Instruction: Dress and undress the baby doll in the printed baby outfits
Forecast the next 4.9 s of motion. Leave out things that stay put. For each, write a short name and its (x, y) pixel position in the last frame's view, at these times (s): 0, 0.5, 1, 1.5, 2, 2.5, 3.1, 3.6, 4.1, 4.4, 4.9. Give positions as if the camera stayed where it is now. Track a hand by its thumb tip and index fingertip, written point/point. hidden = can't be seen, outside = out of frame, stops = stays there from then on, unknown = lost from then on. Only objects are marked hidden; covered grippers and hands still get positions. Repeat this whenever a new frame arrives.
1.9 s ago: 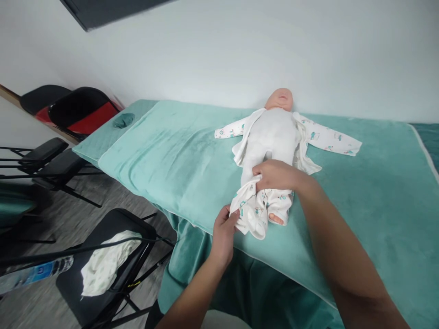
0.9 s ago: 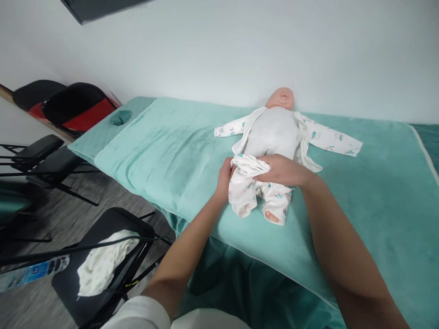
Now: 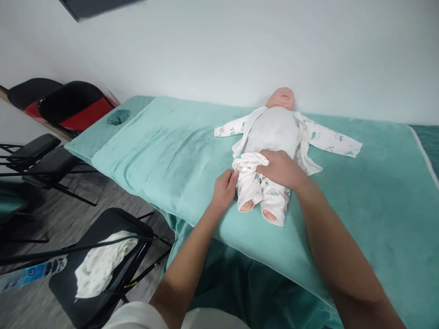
white printed baby pants: (261, 187) (260, 187) (265, 186) (261, 185) (262, 184) (262, 184) (262, 184) (262, 184) (262, 183) (258, 184) (264, 177)
white printed baby shirt: (302, 135) (302, 135) (302, 135) (302, 128) (297, 126) (302, 128) (309, 141) (308, 127) (305, 124) (302, 121) (302, 121)
left hand: (237, 171)/(236, 182) (242, 180)/(238, 191) (229, 162)/(232, 167) (245, 133)/(244, 130) (243, 133)/(242, 132) (239, 128)/(237, 134) (225, 131)/(221, 130) (245, 138)/(244, 138) (255, 160)/(258, 159) (255, 157)/(249, 159) (244, 144)/(242, 143)
right hand: (260, 166)/(263, 167) (261, 166)/(265, 167) (274, 158)/(277, 158) (280, 176)/(282, 175) (290, 145)/(296, 147) (299, 147)/(301, 150) (330, 143)/(334, 147) (305, 142)/(302, 133) (303, 132)/(308, 121) (259, 150)/(265, 155) (280, 145)/(286, 153)

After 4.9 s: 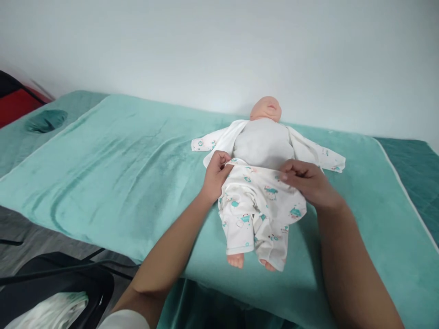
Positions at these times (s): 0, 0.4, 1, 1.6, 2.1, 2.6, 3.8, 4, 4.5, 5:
white printed baby pants: (259, 208) (260, 203) (260, 196) (258, 198) (257, 198) (257, 198) (257, 199) (257, 198) (258, 194) (257, 191)
left hand: (231, 164)/(229, 163) (231, 163)/(232, 156) (241, 143)/(243, 145) (236, 146)/(235, 150) (238, 146)/(237, 144) (238, 148)/(239, 145) (240, 147)/(241, 149) (243, 148)/(245, 150) stops
right hand: (278, 173)/(283, 178) (288, 169)/(290, 167) (284, 157)/(291, 160) (280, 160)/(287, 161) (279, 163)/(290, 165) (279, 163)/(284, 154) (282, 166)/(285, 159) (280, 167)/(285, 168) (277, 161)/(278, 153) (281, 161)/(282, 152)

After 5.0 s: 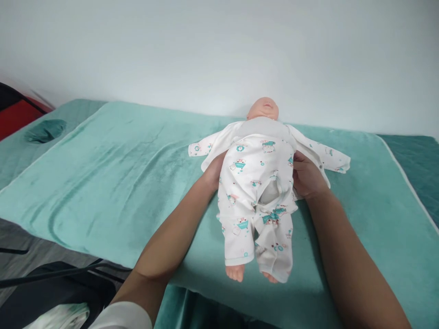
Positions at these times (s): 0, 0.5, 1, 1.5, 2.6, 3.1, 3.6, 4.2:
left hand: (239, 154)/(246, 156) (239, 154)/(244, 154) (236, 153)/(237, 151) (234, 150)/(236, 148) (241, 166)/(244, 160) (246, 164)/(248, 155) (244, 156)/(249, 157) (247, 164)/(250, 160)
right hand: (281, 164)/(282, 155) (280, 162)/(285, 160) (276, 165)/(278, 159) (288, 157)/(288, 155) (279, 162)/(282, 161) (281, 158)/(281, 162) unknown

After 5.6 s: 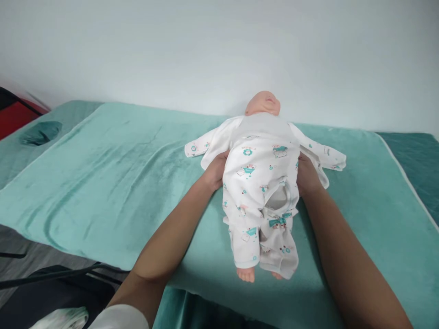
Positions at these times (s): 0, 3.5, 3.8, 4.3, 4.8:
white printed baby pants: (261, 196) (263, 203) (264, 202) (263, 207) (261, 210)
baby doll: (262, 159) (261, 165) (261, 165) (260, 167) (260, 169)
right hand: (279, 156)/(278, 154) (285, 152)/(285, 156) (283, 150)/(286, 153) (284, 153)/(287, 152) (273, 167)/(280, 160)

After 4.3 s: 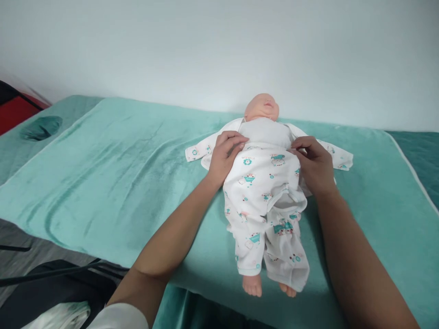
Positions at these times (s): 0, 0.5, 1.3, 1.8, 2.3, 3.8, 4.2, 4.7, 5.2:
white printed baby pants: (266, 207) (264, 210) (265, 199) (264, 199) (265, 196) (260, 190) (261, 191) (262, 197) (259, 196)
left hand: (244, 144)/(249, 142) (253, 152)/(244, 154) (247, 130)/(242, 136) (238, 130)/(230, 138) (239, 125)/(233, 134) (228, 150)/(233, 146) (232, 153)/(229, 160) (229, 165)/(223, 176) (224, 162)/(219, 175)
right hand: (289, 151)/(293, 150) (277, 166)/(285, 158) (262, 127)/(270, 128) (273, 133)/(278, 140) (273, 124)/(277, 130) (283, 165)/(280, 150) (300, 158)/(295, 149) (275, 180)/(265, 159) (271, 168)/(262, 163)

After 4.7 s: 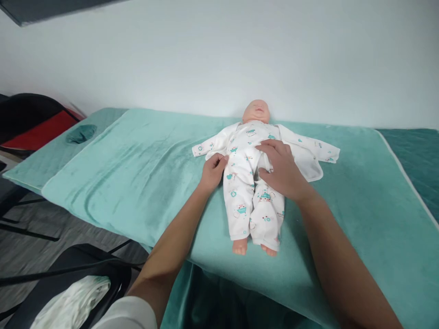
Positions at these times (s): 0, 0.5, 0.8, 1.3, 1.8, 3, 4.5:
left hand: (227, 156)/(222, 167) (222, 154)/(219, 166) (233, 161)/(225, 170) (229, 163)/(222, 164) (230, 176)/(225, 181) (228, 157)/(228, 164) (225, 157)/(227, 159)
right hand: (264, 168)/(255, 150) (259, 157)/(253, 154) (254, 157)/(250, 154) (268, 164)/(265, 159) (251, 210)/(257, 211) (277, 257)/(271, 244) (246, 169)/(247, 151)

